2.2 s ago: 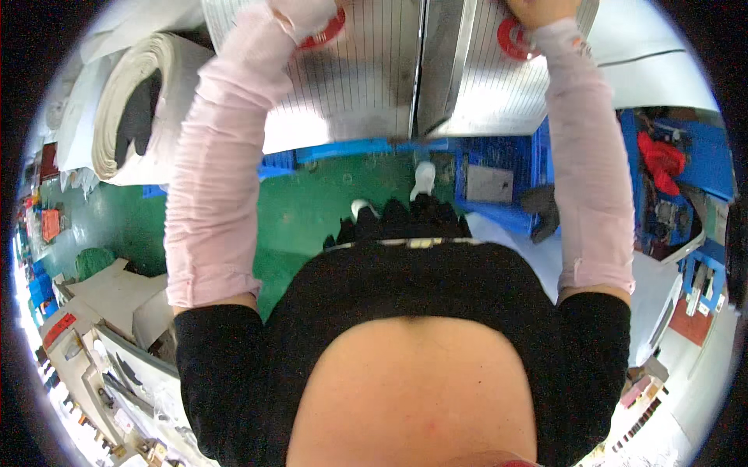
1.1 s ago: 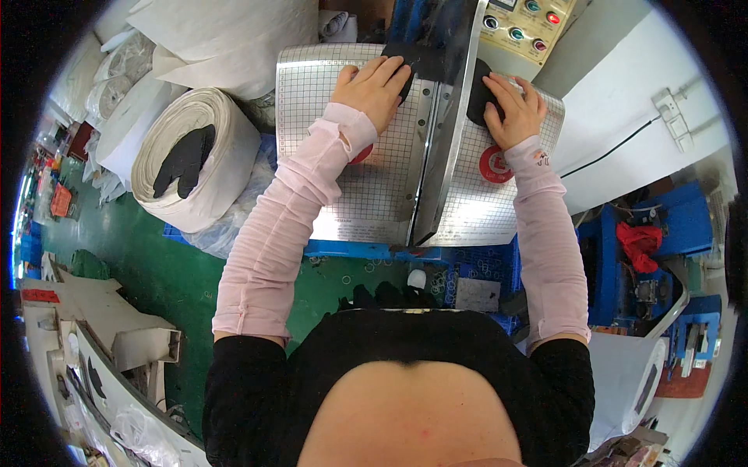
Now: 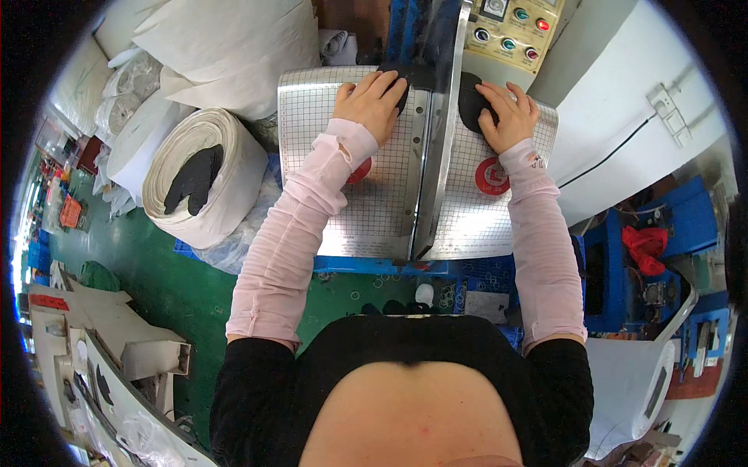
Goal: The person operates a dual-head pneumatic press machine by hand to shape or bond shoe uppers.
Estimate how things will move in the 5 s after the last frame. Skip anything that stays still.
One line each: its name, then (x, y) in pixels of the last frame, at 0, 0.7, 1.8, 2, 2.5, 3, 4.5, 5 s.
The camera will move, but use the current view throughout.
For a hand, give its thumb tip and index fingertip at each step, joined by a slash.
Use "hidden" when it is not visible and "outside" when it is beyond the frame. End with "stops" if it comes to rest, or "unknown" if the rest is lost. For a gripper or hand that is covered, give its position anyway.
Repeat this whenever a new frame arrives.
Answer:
left hand: (391, 106)/(402, 80) (391, 113)/(402, 81) (356, 228)/(343, 205) (355, 237)/(344, 214) (348, 272)/(346, 253) (325, 277)/(325, 262) (323, 269)/(323, 255) (325, 271)/(328, 264)
right hand: (487, 111)/(480, 87) (489, 113)/(483, 88) (523, 180)/(522, 165) (518, 181)/(517, 165) (504, 160)/(506, 143) (499, 129)/(494, 120) (484, 92)/(480, 95) (482, 90)/(475, 93)

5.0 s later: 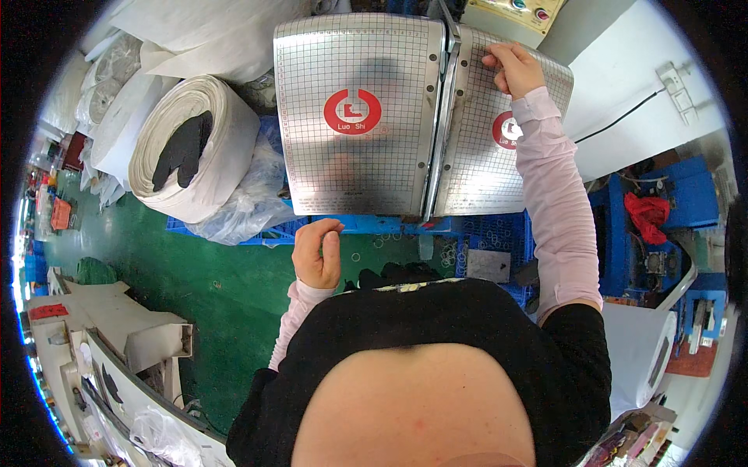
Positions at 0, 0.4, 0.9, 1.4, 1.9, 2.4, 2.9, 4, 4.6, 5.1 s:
black fabric shoe upper: hidden hidden (480, 26) (523, 61) (573, 219) (554, 273) (540, 274) stops
black fabric shoe upper: (183, 147) (183, 147) (183, 147) (183, 147) hidden hidden hidden (176, 147) (320, 10) (361, 27)
left hand: (332, 232)/(335, 223) (331, 232)/(324, 212) (332, 236)/(322, 217) (397, 277)/(402, 259) (528, 227)/(524, 221) (519, 270)/(519, 262) (509, 276)/(508, 262) (187, 164)/(182, 163) (387, 56)/(379, 35) (372, 45)/(367, 10)
right hand: (493, 43)/(485, 46) (496, 40)/(486, 47) (482, 10)/(481, 24) (582, 111)/(580, 103) (584, 242)/(587, 231) (534, 320)/(533, 315) (531, 313)/(533, 307) (534, 271)/(537, 264) (520, 264)/(519, 259) (514, 268)/(514, 262)

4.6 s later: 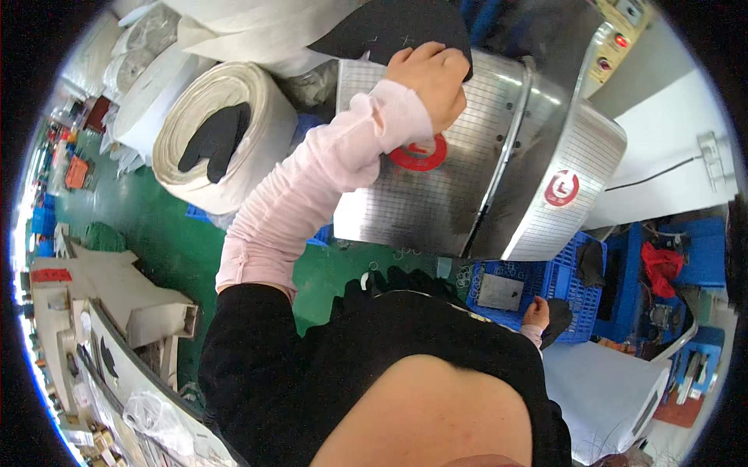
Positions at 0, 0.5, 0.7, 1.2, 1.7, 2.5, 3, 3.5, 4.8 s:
black fabric shoe upper: (403, 26) (439, 53) (479, 64) (523, 86) (515, 73) stops
left hand: (460, 89)/(454, 64) (442, 70)/(441, 30) (480, 83)/(460, 40) (491, 83)/(506, 61) (470, 96)/(481, 74) (476, 82)/(486, 64) (466, 75)/(480, 48) (463, 83)/(481, 59) (466, 83)/(482, 59)
right hand: (535, 302)/(536, 296) (529, 304)/(530, 298) (528, 300)/(529, 294) (539, 289)/(543, 282) (559, 137)/(561, 114) (567, 119)/(568, 105) (571, 110)/(573, 93) (564, 115)/(563, 103) (568, 113)/(566, 101)

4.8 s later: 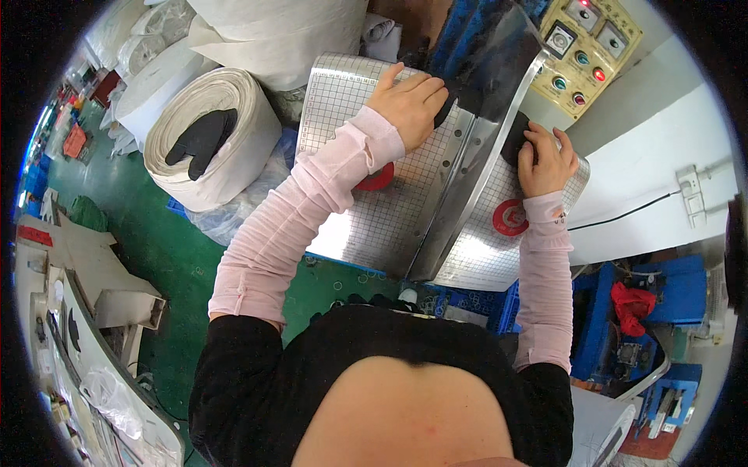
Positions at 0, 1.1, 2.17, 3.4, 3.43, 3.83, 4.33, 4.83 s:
left hand: (427, 111)/(445, 89) (355, 238)/(353, 211) (335, 264)/(339, 247) (330, 261)/(335, 253) stops
right hand: (530, 145)/(529, 133) (524, 210)/(525, 197) (529, 180)/(530, 166) (526, 156)/(519, 147) (526, 155)/(519, 146) (522, 153)/(516, 144) (522, 153)/(516, 144) (533, 136)/(521, 133)

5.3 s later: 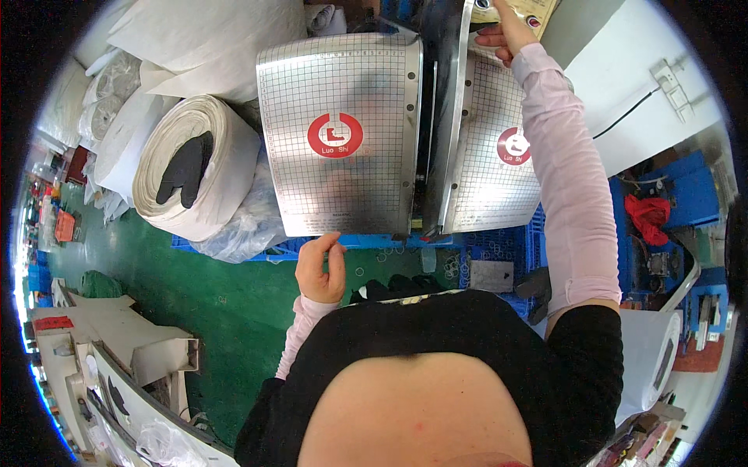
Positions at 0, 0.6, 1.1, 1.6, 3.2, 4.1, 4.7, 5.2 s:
black fabric shoe upper: (485, 29) (558, 140) (604, 245) (565, 280) (540, 288) stops
black fabric shoe upper: (186, 167) (186, 167) (186, 167) (186, 167) (186, 167) (187, 156) (313, 54) (335, 49)
left hand: (335, 246)/(335, 235) (460, 265)/(457, 243) (524, 268)/(523, 265) (524, 289)/(523, 279) (315, 285)/(317, 287) (170, 162)/(166, 164) (383, 93)/(377, 77) (357, 62)/(357, 38)
right hand: (483, 15)/(479, 27) (575, 184)/(572, 177) (573, 291)/(573, 285) (535, 331)/(536, 334) (501, 320)/(504, 317) (499, 293)/(499, 289) (482, 285)/(482, 281) (484, 291)/(485, 288)

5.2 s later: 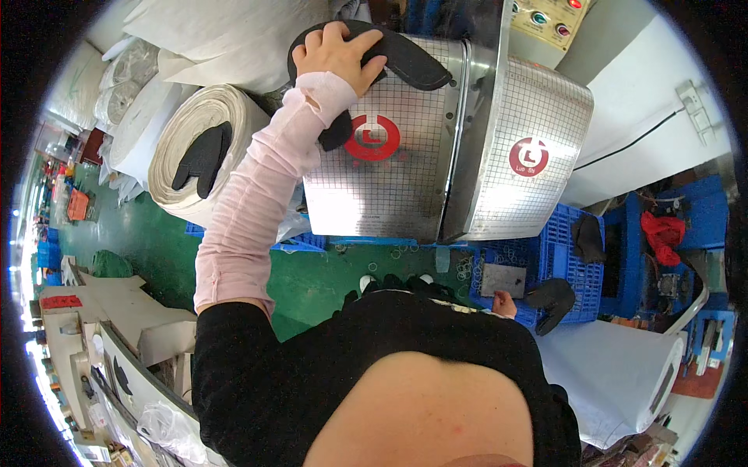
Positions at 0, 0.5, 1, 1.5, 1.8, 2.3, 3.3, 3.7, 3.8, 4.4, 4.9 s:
black fabric shoe upper: (356, 44) (416, 52) (457, 58) (468, 56) (452, 48) (454, 47) (458, 46) (449, 48) (450, 46) (459, 46) (455, 56)
left hand: (379, 59)/(380, 34) (427, 72)/(436, 42) (441, 71)/(444, 28) (445, 77)/(447, 47) (413, 78)/(428, 57) (424, 64)/(436, 41) (418, 75)/(433, 50) (416, 74)/(429, 48) (417, 73)/(430, 48) (422, 73)/(435, 49) (420, 90)/(429, 56)
right hand: (495, 294)/(496, 291) (492, 297)/(492, 294) (503, 288)/(505, 283) (520, 116)/(516, 91) (520, 104)/(514, 82) (534, 89)/(529, 69) (524, 96)/(518, 75) (525, 87)/(517, 68) (525, 87)/(517, 68) unknown

